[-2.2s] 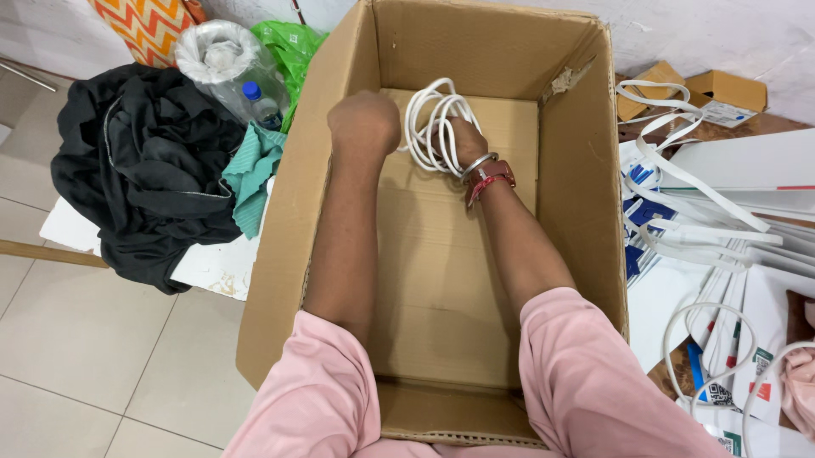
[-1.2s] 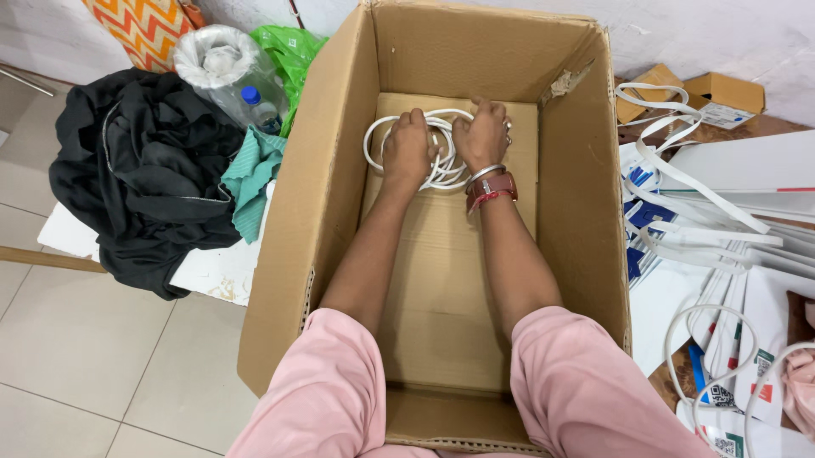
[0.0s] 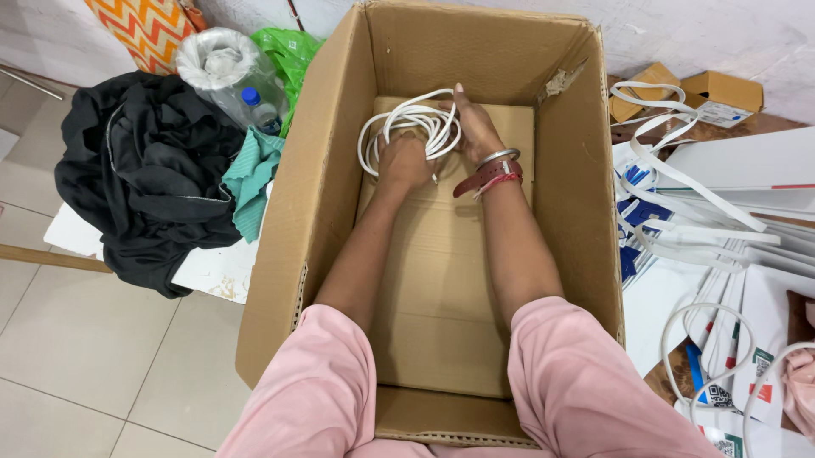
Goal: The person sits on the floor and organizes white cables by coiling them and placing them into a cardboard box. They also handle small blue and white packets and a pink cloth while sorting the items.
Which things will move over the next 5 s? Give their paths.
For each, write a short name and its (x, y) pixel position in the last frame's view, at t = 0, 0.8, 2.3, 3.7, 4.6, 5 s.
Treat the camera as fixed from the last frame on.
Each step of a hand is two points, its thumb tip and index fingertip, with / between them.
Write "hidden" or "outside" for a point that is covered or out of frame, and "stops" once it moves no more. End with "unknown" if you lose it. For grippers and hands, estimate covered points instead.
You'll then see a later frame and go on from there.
white round cable: (410, 130) (407, 128) (403, 121) (413, 152) stops
white round cable: (726, 364) (726, 364) (726, 364) (726, 364) (702, 355) (790, 367)
left hand: (433, 160)/(422, 148) (420, 138)/(417, 122) (415, 159)/(425, 133) (590, 253)/(606, 217) (658, 376)/(689, 352) (710, 324)/(720, 315)
right hand: (458, 87)/(437, 109) (430, 168)/(427, 174) (424, 164)/(432, 196) (586, 236)/(568, 216) (703, 342)/(700, 336) outside

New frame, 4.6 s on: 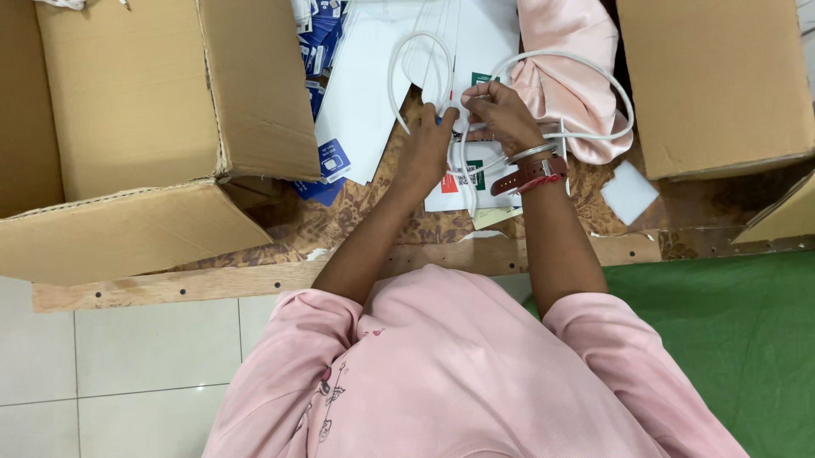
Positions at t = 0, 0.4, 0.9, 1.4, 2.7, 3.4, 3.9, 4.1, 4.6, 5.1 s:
white round cable: (469, 114) (495, 79) (452, 57) (456, 64) (454, 55) (422, 78) (430, 75) (432, 79) (473, 81) (450, 81)
left hand: (437, 149)/(451, 114) (412, 60)/(418, 47) (456, 88)/(467, 65) (442, 99)/(449, 121) (443, 67)/(469, 77) (388, 5)/(403, 0) (424, 39)/(414, 15) (419, 45)/(414, 31) (465, 93)/(495, 105) (459, 90)/(480, 118)
right hand: (465, 101)/(468, 98) (498, 27)/(516, 5) (480, 47)/(470, 25) (467, 53)/(477, 38) (482, 50)/(476, 49) (446, 103)/(432, 102) (481, 84)/(487, 68) (499, 69)/(507, 55) (488, 60)/(496, 45) (465, 76)/(462, 61)

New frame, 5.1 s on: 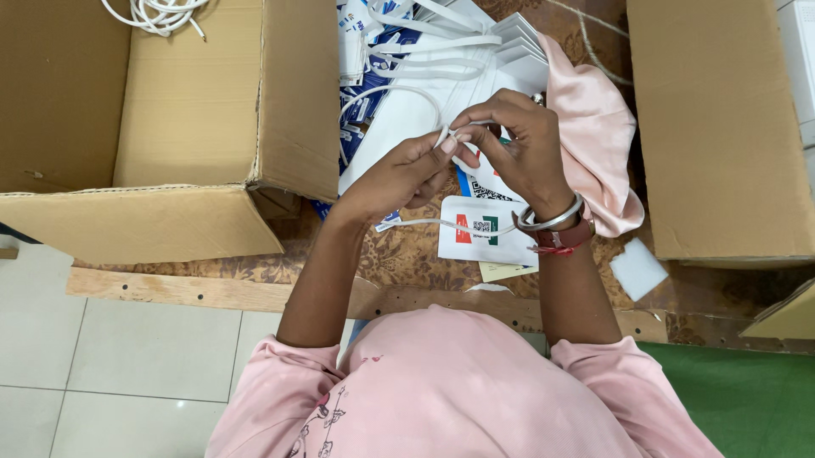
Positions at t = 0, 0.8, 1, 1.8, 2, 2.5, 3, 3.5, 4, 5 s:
white round cable: (448, 135) (447, 154) (459, 143) (399, 91) (395, 87) (367, 78) (405, 85) (452, 141) (454, 162) (410, 143)
left hand: (452, 143)/(471, 171) (434, 135)/(457, 158) (453, 130)/(456, 160) (325, 44)/(361, 50) (330, 47)/(374, 46) (251, 16)/outside (424, 82)/(436, 86) (450, 118)/(448, 169) (445, 141)/(462, 186) (375, 94)/(404, 120)
right hand: (461, 133)/(459, 120) (481, 122)/(469, 145) (477, 117)/(467, 135) (464, 133)/(435, 121) (448, 146)/(431, 130) (462, 153)/(431, 151) (433, 200)/(431, 185) (470, 130)/(468, 116) (475, 133)/(466, 137) (511, 118)/(487, 133)

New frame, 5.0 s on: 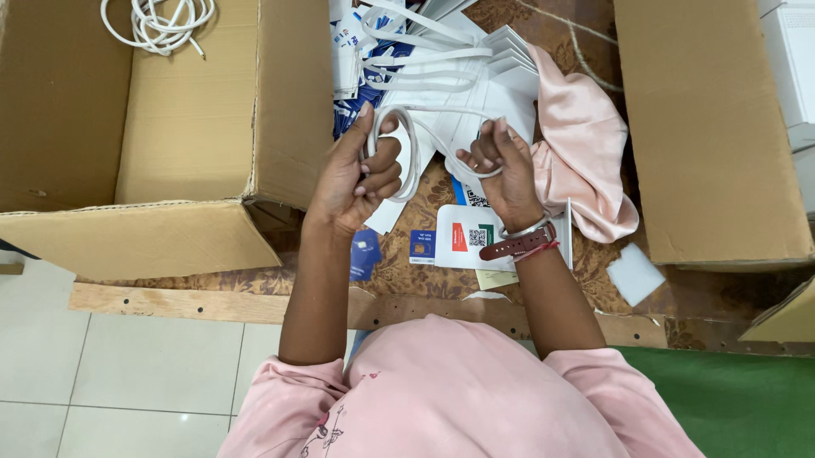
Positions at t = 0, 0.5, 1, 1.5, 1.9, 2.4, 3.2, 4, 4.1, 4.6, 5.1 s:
white round cable: (401, 150) (374, 118) (418, 128) (442, 149) (448, 166) (472, 156) (450, 167) (388, 100) (371, 91) (439, 143) (472, 169)
left hand: (362, 103)/(393, 128) (322, 78)/(371, 58) (435, 117)/(438, 108) (462, 158)/(458, 172) (474, 183)/(437, 212) (453, 126)/(454, 177) (448, 129)/(452, 162) (313, 69)/(338, 67) (287, 67)/(313, 49) (443, 128)/(456, 132) (459, 145)/(474, 177)
right hand: (501, 120)/(478, 136) (461, 147)/(460, 145) (421, 195)/(433, 181) (458, 152)/(462, 128) (484, 167)/(453, 166) (555, 138)/(473, 132) (463, 133)/(450, 145) (464, 153)/(452, 136) (465, 153)/(457, 140) (443, 187)/(444, 177) (489, 148)/(468, 145)

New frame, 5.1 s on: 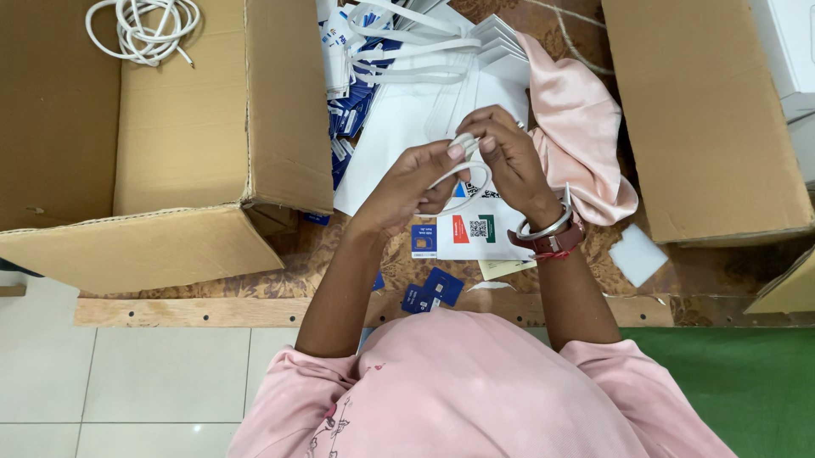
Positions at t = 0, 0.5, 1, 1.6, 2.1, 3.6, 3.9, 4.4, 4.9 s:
white round cable: (463, 163) (398, 109) (438, 130) (461, 169) (407, 133) outside outside (177, 54) (177, 54)
left hand: (449, 140)/(467, 171) (401, 97)/(419, 83) (467, 139)/(456, 143) (452, 131)/(452, 177) (377, 109)/(386, 104) outside outside outside (339, 91)/(383, 64)
right hand: (479, 140)/(458, 139) (445, 164)/(439, 150) (444, 188)/(464, 173) (433, 184)/(460, 136) (387, 128)/(407, 101) (184, 49)/(183, 30) (173, 38)/(174, 20) (299, 69)/(320, 34) (339, 130)/(351, 120)

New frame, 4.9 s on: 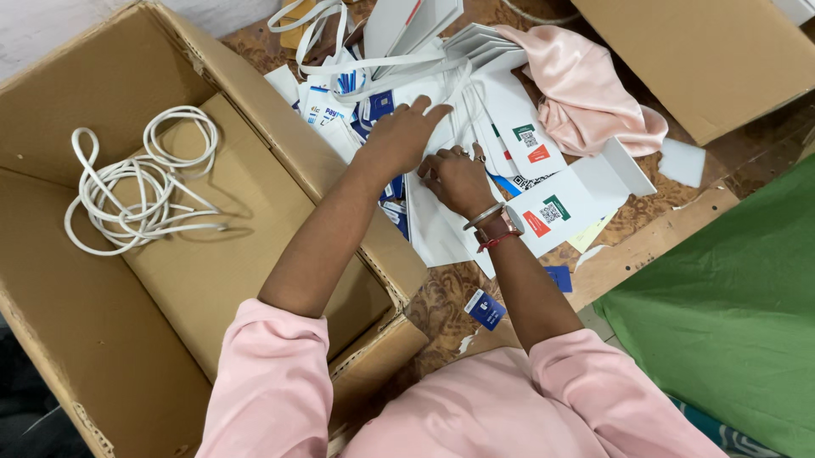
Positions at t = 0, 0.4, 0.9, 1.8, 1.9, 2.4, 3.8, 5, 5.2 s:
flat white strap: (388, 66) (435, 112) (504, 79) (426, 66) (438, 71) (464, 112) (561, 60) (513, 120) (543, 114)
left hand: (414, 151)/(449, 106) (433, 131)/(456, 106) (444, 87)/(434, 83) (449, 134)/(452, 130) (447, 128)/(450, 123) (447, 101)/(440, 93) (572, 96)/(562, 86) (572, 120)/(572, 103) (588, 115)/(583, 107)
right hand: (422, 186)/(428, 171) (468, 154)/(464, 146) (709, 101)/(693, 99) (468, 151)/(462, 111) (472, 151)/(470, 127) (500, 133)/(503, 131) (735, 20)/(715, 42) (626, 114)/(626, 98) (656, 98)/(660, 86)

